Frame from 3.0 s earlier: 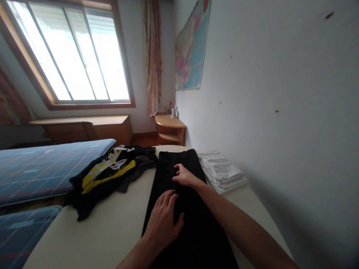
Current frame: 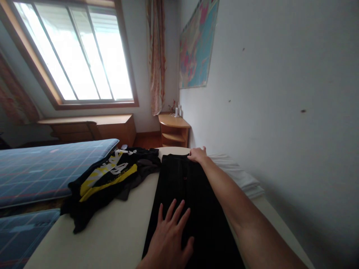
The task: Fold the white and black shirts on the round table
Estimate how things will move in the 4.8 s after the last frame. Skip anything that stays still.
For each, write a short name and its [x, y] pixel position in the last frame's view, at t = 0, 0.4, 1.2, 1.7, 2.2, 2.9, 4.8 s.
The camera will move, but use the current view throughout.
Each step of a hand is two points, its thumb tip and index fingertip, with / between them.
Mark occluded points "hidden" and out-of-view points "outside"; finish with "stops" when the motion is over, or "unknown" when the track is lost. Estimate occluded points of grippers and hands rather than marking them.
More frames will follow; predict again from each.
plain black garment: [188, 209] [188, 209] [188, 209] [190, 207] [192, 211] [193, 209] outside
right hand: [190, 158]/[190, 157] [190, 156]/[187, 156] [192, 159]/[192, 157] [193, 154]/[193, 153] [189, 155]/[189, 153] [197, 159]/[195, 157] outside

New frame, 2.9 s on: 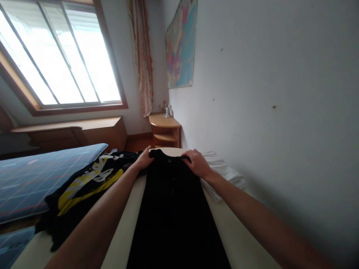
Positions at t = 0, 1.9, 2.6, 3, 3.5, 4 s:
plain black garment: [175, 209] outside outside outside [174, 265] [175, 260]
left hand: [156, 159]/[153, 148] outside [138, 226]/[143, 221] [137, 182]/[141, 177] [144, 198]/[144, 187] outside
right hand: [183, 158]/[181, 157] outside [207, 216]/[202, 214] [195, 171]/[191, 169] [190, 193]/[188, 190] outside

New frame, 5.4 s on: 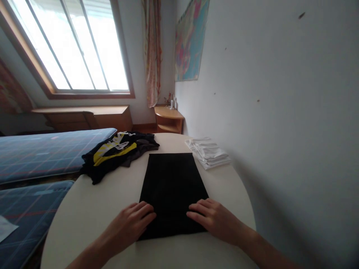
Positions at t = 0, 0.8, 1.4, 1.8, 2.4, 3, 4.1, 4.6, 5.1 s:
plain black garment: [173, 191] [175, 196] [174, 197] [174, 197] [174, 194] [174, 188] [175, 197] [173, 195] [174, 169]
left hand: [144, 217]/[156, 217] [163, 178]/[165, 172] [166, 163]/[162, 156] [161, 164]/[159, 155] [151, 250]/[172, 219] [148, 210]/[157, 207] [137, 229]/[149, 223] [139, 227]/[151, 215] [154, 153]/[153, 151]
right hand: [198, 217]/[187, 215] [179, 186]/[177, 183] [173, 163]/[180, 155] [180, 165]/[182, 158] [192, 249]/[180, 209] [201, 224]/[183, 202] [217, 231]/[191, 219] [211, 217]/[199, 210] [196, 155]/[197, 152]

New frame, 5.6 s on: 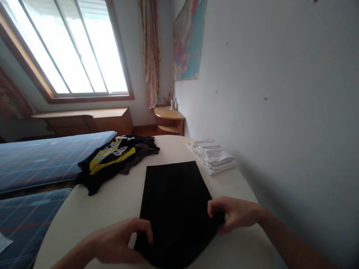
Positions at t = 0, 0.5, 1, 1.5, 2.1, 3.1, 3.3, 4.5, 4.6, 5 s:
plain black garment: [176, 209] [179, 215] [179, 215] [180, 209] [178, 204] [178, 214] [177, 214] [177, 202] [177, 200] [175, 205]
left hand: [140, 263]/[149, 243] [164, 189]/[169, 182] [160, 183]/[159, 171] [154, 172]/[153, 169] [149, 172]/[147, 169] [164, 201]/[167, 200] [173, 198]/[174, 181] [151, 215]/[164, 209] [151, 209]/[164, 203] [148, 224]/[167, 203]
right hand: [223, 243]/[213, 221] [190, 197]/[185, 191] [188, 184]/[186, 174] [190, 170]/[189, 166] [202, 169]/[199, 164] [186, 199]/[186, 195] [173, 195]/[173, 180] [185, 230]/[176, 206] [190, 218]/[178, 202] [194, 210]/[188, 199]

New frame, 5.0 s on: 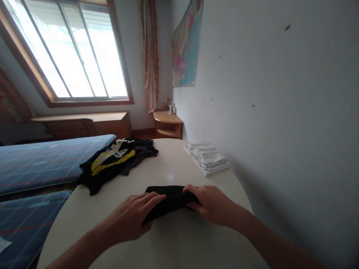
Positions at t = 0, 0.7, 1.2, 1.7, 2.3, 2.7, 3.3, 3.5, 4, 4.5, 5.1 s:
plain black garment: [172, 200] [181, 208] [183, 209] [186, 208] [196, 172] [205, 145] [210, 153] stops
left hand: [147, 217]/[165, 198] [158, 177]/[159, 176] [176, 196]/[176, 182] [166, 191]/[169, 180] [166, 194]/[164, 181] [165, 194]/[164, 182] [166, 194]/[165, 182] [166, 194]/[165, 182] [166, 193]/[165, 181] [158, 184]/[159, 176] [102, 172]/[99, 170]
right hand: [189, 204]/[184, 195] [196, 188]/[194, 184] [180, 193]/[178, 182] [172, 184]/[179, 184] [192, 154]/[192, 151] [203, 128]/[204, 130] [210, 142]/[214, 145] [203, 138]/[207, 135] [198, 144]/[198, 141] [176, 178]/[178, 169] unknown

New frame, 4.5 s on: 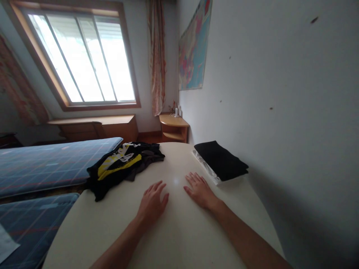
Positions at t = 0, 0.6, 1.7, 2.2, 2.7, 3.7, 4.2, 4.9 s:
black T-shirt with yellow and white print: [116, 166] [116, 164] [178, 187] [182, 211] [177, 199] [167, 203] [168, 193] [168, 214]
left hand: [165, 194]/[166, 184] [108, 178]/[105, 176] [164, 200]/[165, 183] [167, 221]/[174, 221] [160, 186]/[163, 186] [152, 192]/[156, 183] [144, 180]/[139, 168] [153, 211]/[156, 188]

